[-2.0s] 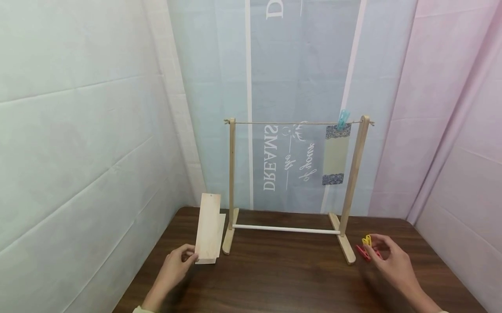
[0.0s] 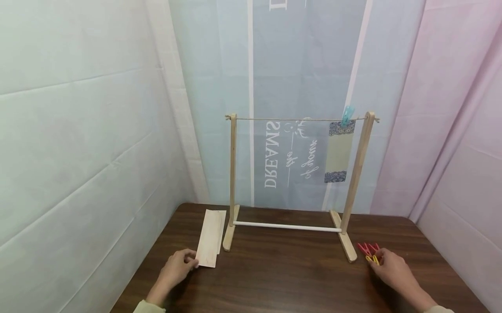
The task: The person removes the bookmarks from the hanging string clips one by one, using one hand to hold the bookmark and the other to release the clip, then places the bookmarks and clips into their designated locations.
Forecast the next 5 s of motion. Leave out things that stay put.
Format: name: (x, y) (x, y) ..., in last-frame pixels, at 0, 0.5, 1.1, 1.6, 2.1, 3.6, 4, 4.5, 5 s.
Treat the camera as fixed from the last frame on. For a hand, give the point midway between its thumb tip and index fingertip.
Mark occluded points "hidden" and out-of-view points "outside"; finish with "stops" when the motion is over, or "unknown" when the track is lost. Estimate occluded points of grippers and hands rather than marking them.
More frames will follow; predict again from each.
plain cream bookmark: (209, 237) (208, 241) (208, 240) (210, 241) (209, 242) (208, 249) stops
left hand: (198, 262) (198, 264) (197, 265) (198, 265) (198, 266) (221, 246) (230, 240) (240, 232) (252, 226)
right hand: (381, 263) (380, 265) (380, 264) (379, 265) (379, 264) (376, 238) (376, 226) (375, 212) (375, 200)

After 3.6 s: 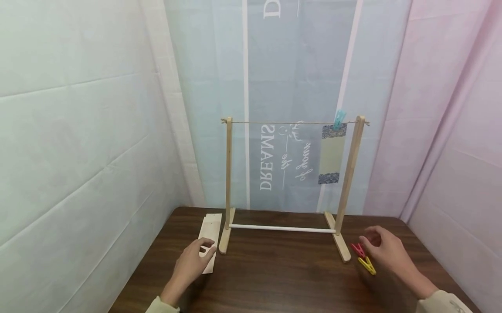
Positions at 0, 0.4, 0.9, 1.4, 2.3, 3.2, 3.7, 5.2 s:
left hand: (217, 248) (226, 242) (236, 233) (248, 227) (273, 211) (298, 200) (302, 196) (318, 189)
right hand: (369, 237) (369, 225) (367, 212) (367, 200) (367, 172) (366, 149) (362, 142) (351, 116)

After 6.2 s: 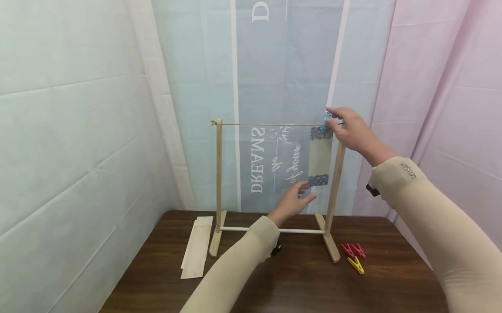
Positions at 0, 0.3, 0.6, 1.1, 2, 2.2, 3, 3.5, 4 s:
bookmark with blue patterned ends: (320, 156) (322, 158) (324, 161) (322, 162) (319, 159) (319, 158) (315, 161) (307, 167) (299, 169)
left hand: (318, 189) (320, 191) (323, 193) (321, 195) (314, 189) (313, 189) (308, 192) (301, 197) (293, 201)

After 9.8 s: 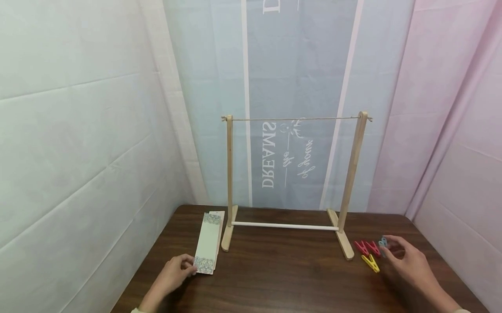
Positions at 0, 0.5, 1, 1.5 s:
light blue clothespin: (383, 243) (383, 249) (384, 253) (384, 256)
right hand: (390, 246) (392, 252) (393, 256) (393, 260)

